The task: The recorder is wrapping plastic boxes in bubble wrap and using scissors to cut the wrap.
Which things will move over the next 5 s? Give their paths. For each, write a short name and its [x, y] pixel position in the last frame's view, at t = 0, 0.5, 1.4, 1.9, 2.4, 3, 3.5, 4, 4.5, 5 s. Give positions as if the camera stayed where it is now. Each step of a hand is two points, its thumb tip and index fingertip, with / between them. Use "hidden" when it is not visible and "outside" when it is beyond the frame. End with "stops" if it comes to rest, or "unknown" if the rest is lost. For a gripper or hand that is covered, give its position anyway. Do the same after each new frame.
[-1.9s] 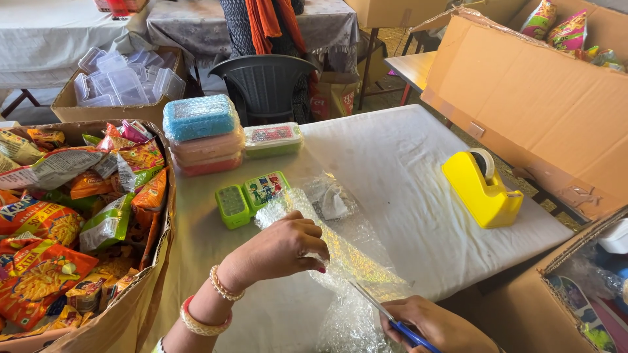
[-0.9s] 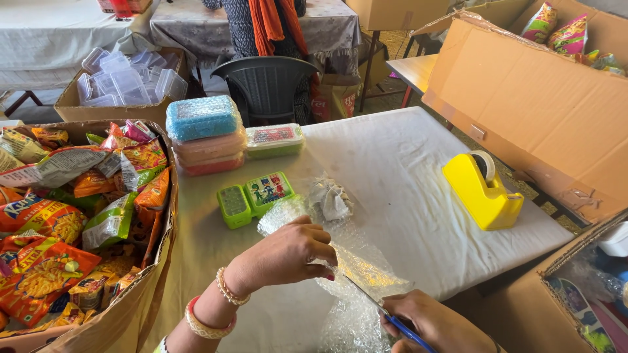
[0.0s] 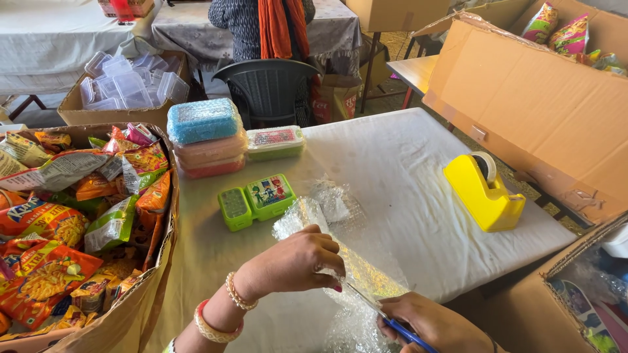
left hand: [341, 292]/[337, 283] [339, 294]/[336, 283] [332, 288]/[325, 275] [333, 287]/[326, 276] [338, 290]/[333, 278] [342, 295]/[336, 282] [342, 297]/[335, 283] [328, 286]/[334, 259] [335, 284]/[333, 272] [334, 283]/[330, 271]
right hand: [406, 352]/[399, 332] [405, 349]/[396, 333] [409, 345]/[390, 330] [393, 348]/[402, 330] [387, 352]/[397, 334] [406, 352]/[395, 333] [403, 352]/[392, 331] [376, 341]/[396, 334] [403, 347]/[394, 331] [407, 350]/[396, 326]

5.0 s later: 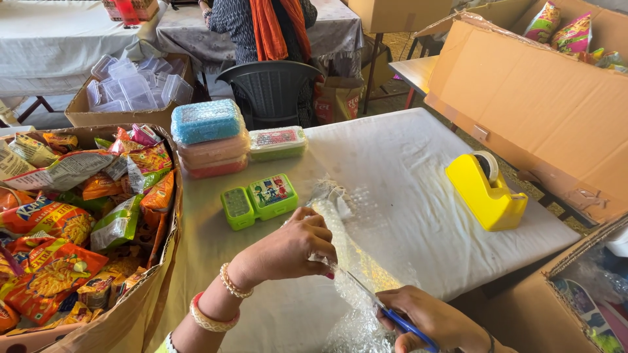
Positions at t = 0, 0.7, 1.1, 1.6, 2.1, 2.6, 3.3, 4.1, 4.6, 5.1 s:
large bubble wrap sheet: [355, 273] [356, 272] [356, 273] [354, 287] [356, 283] [358, 277] [359, 272] [355, 286] [359, 275] [349, 283]
left hand: [334, 282]/[330, 270] [333, 284]/[331, 273] [331, 284]/[333, 269] [332, 282]/[329, 269] [332, 284]/[326, 271] [333, 285]/[329, 274] [338, 289]/[333, 276] [328, 274]/[328, 262] [333, 270]/[343, 236] [334, 267]/[351, 214]
right hand: [407, 348]/[396, 325] [396, 352]/[392, 325] outside/[394, 324] [400, 350]/[394, 322] [398, 352]/[396, 319] [399, 352]/[394, 320] [398, 351]/[394, 321] [396, 347]/[392, 319] [381, 336]/[386, 323] [398, 336]/[383, 320]

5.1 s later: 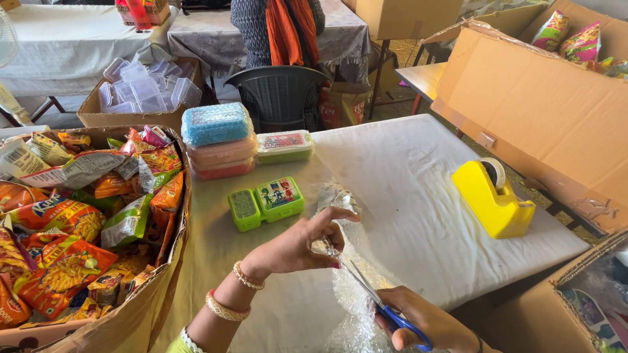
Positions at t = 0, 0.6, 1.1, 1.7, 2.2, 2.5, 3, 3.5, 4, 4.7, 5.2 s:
blue-handled scissors: [382, 306] [379, 302] [367, 295] [365, 296] [363, 296] [356, 297] [358, 297] [360, 293] [406, 239] [442, 220] [439, 220]
large bubble wrap sheet: [355, 286] [351, 289] [340, 287] [335, 282] [337, 283] [334, 284] [336, 289] [335, 290] [347, 292] [336, 282] [309, 280]
left hand: [341, 270]/[358, 218] [336, 271]/[353, 220] [332, 266]/[352, 219] [327, 259]/[345, 210] [330, 261]/[347, 213] [331, 266]/[350, 218] [335, 271]/[356, 227] [338, 277]/[361, 231] [324, 243]/[337, 214] [277, 198]/[273, 199] [255, 192]/[251, 191]
right hand: [403, 341]/[389, 325] [394, 330]/[388, 324] [378, 328]/[377, 318] [385, 323]/[359, 289] [362, 327]/[364, 308] [370, 324]/[355, 281] [365, 324]/[347, 303] [373, 326]/[367, 310] [398, 241]/[397, 232] [442, 229]/[442, 215] [317, 239]/[315, 221]

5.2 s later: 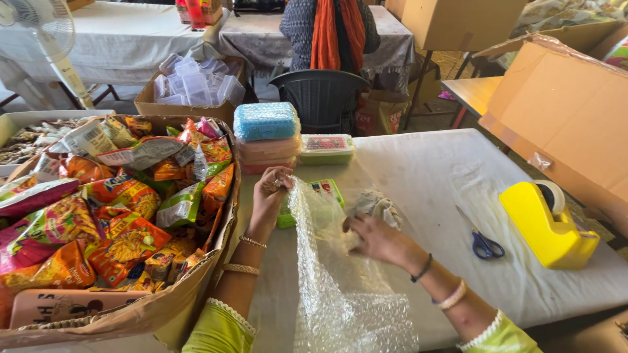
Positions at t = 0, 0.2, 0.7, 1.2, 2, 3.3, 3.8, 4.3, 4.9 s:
large bubble wrap sheet: [339, 279] [355, 257] [370, 253] [365, 253] [366, 252] [354, 251] [353, 257] [358, 251] [362, 251]
left hand: [292, 188]/[289, 187] [276, 182]/[274, 179] [324, 193]/[323, 181] [322, 237]/[325, 204] [319, 217]/[318, 197] [331, 208]/[328, 208] [348, 232]/[342, 204] [349, 227]/[341, 185] [318, 221]/[335, 204]
right hand: [349, 240]/[349, 222] [371, 193]/[369, 188] [390, 180]/[393, 175] [405, 171]/[407, 174] [415, 170]/[423, 158] [391, 178]/[401, 167] [380, 193]/[384, 192] [396, 168]/[411, 164] [434, 158]/[445, 156]

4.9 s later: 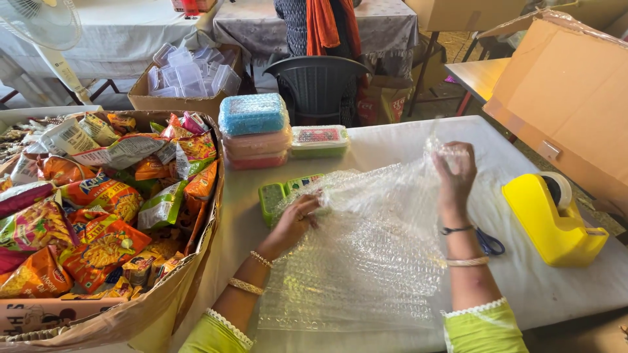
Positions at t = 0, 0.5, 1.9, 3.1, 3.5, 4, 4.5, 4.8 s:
large bubble wrap sheet: [358, 250] [353, 252] [353, 252] [398, 247] [398, 247] [398, 247] [398, 247] [381, 267]
small bubble wrap piece: hidden hidden [447, 201] [447, 184] [456, 190] [474, 197] stops
yellow tape dispenser: [551, 221] [551, 221] [551, 221] [535, 208] [555, 198] [529, 204] [525, 202] [525, 202]
left hand: [311, 221]/[328, 202] [290, 195]/[293, 188] [320, 240]/[313, 232] [454, 207]/[463, 204] [480, 233]/[477, 222] [492, 238]/[492, 231] [357, 232]/[360, 209] [334, 242]/[345, 223]
right hand: [433, 154]/[445, 152] [447, 163]/[420, 163] [476, 180]/[490, 172] [528, 221]/[567, 226] [556, 225]/[591, 227] [534, 223]/[570, 226] [498, 227]/[513, 223] [403, 239]/[400, 217]

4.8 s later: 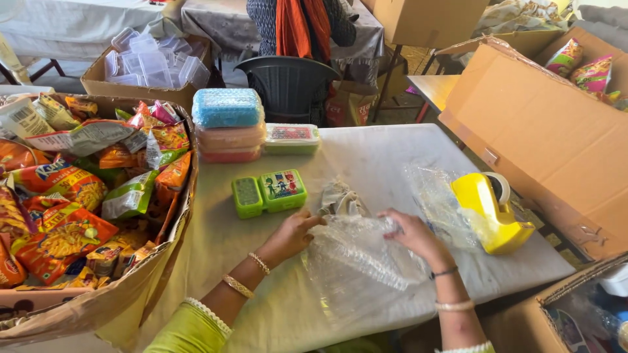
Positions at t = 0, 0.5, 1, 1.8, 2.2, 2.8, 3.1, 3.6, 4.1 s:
blue-handled scissors: [437, 233] [437, 233] [437, 233] [442, 245] [444, 252] [393, 333] [372, 332] [359, 317] [359, 306]
large bubble wrap sheet: [361, 263] [321, 243] [282, 252] [271, 252] [266, 258] [269, 254] stops
left hand: [314, 240]/[325, 222] [329, 243]/[326, 212] [272, 230]/[252, 228] [308, 259]/[292, 225] [320, 267]/[309, 222] [325, 259]/[313, 221] stops
right hand: [380, 238]/[376, 218] [315, 170]/[311, 151] [346, 191]/[347, 191] [428, 235]/[427, 229] [445, 260]/[448, 237] [409, 346]/[391, 342] [380, 349]/outside [359, 335]/[357, 336] [363, 316]/[363, 328]

